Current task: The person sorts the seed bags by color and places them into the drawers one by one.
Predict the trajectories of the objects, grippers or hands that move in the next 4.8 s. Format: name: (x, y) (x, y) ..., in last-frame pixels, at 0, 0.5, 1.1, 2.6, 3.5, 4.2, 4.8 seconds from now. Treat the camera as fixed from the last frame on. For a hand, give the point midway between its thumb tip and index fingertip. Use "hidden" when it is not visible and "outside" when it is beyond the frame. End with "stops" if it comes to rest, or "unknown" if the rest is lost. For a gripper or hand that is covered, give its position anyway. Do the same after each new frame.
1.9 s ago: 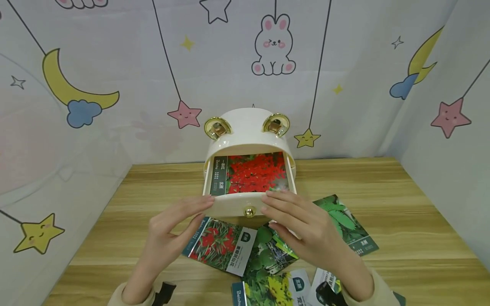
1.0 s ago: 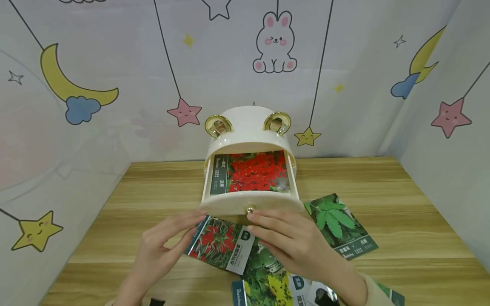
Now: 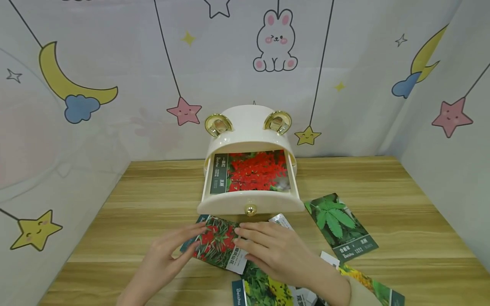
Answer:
left hand: (200, 235) (205, 237) (211, 244) (212, 250) (209, 247) (206, 242) (202, 236)
right hand: (234, 249) (231, 254) (226, 260) (225, 259) (228, 259) (232, 252) (232, 242)

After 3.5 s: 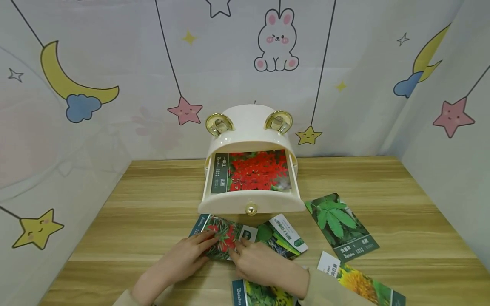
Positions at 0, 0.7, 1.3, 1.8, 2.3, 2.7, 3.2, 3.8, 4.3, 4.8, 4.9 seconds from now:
seed packet with red flowers and narrow green leaves: (222, 237) (222, 234) (221, 233) (222, 235) (224, 236) (231, 239) (237, 242) (243, 246) (247, 246) (252, 243) (254, 242)
left hand: (210, 246) (207, 241) (203, 235) (202, 237) (204, 239) (208, 242) (210, 246) (213, 252) (218, 252) (225, 253) (227, 254)
right hand: (228, 259) (232, 251) (233, 242) (237, 240) (244, 241) (252, 242) (260, 242) (265, 243) (277, 243) (286, 244) (291, 243)

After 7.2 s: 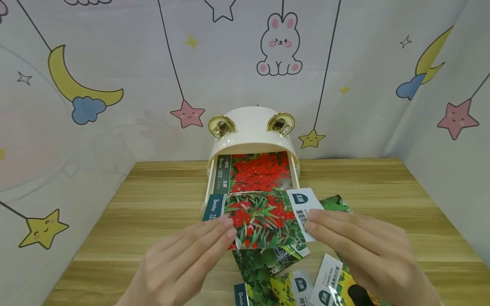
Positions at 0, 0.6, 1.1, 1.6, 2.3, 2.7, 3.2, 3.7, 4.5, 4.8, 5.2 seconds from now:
seed packet with red flowers and narrow green leaves: (263, 218) (259, 201) (256, 190) (254, 180) (252, 175) (252, 171) (252, 167) (252, 168) (252, 173) stops
left hand: (226, 241) (224, 217) (219, 200) (216, 191) (219, 185) (220, 180) (220, 177) (221, 180) (214, 176) (207, 170) (203, 166)

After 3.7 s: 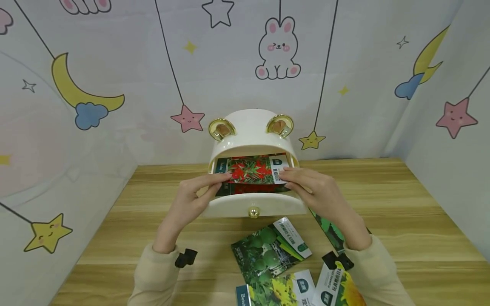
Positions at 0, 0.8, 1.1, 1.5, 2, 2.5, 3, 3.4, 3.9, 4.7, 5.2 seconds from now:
left hand: (222, 182) (215, 178) (207, 172) (204, 169) (200, 165) (202, 163) stops
right hand: (279, 183) (283, 185) (284, 184) (287, 185) (276, 200) (261, 216) (247, 221) (242, 220) (242, 216) (244, 214) (243, 211)

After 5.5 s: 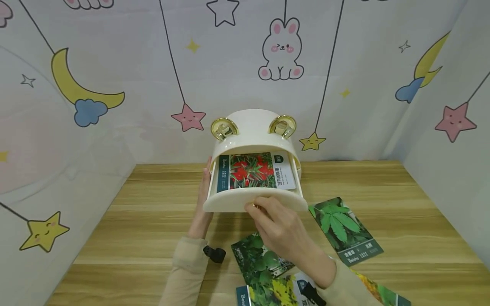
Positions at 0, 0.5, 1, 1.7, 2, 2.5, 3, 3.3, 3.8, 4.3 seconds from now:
white arched drawer with gold knob: (255, 194) (255, 189) (255, 184) (254, 176) (254, 173) (254, 168) (254, 164) (254, 163) stops
right hand: (246, 209) (246, 205) (245, 199) (245, 190) (245, 186) (245, 179) (245, 175) (245, 172) (246, 169) (246, 167)

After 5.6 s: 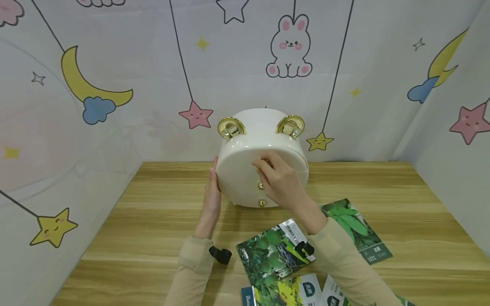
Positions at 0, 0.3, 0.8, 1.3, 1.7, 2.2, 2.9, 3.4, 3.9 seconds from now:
right hand: (252, 166) (253, 169) (252, 179) (252, 185) (253, 187) (253, 187) (253, 186) (253, 188) (254, 192)

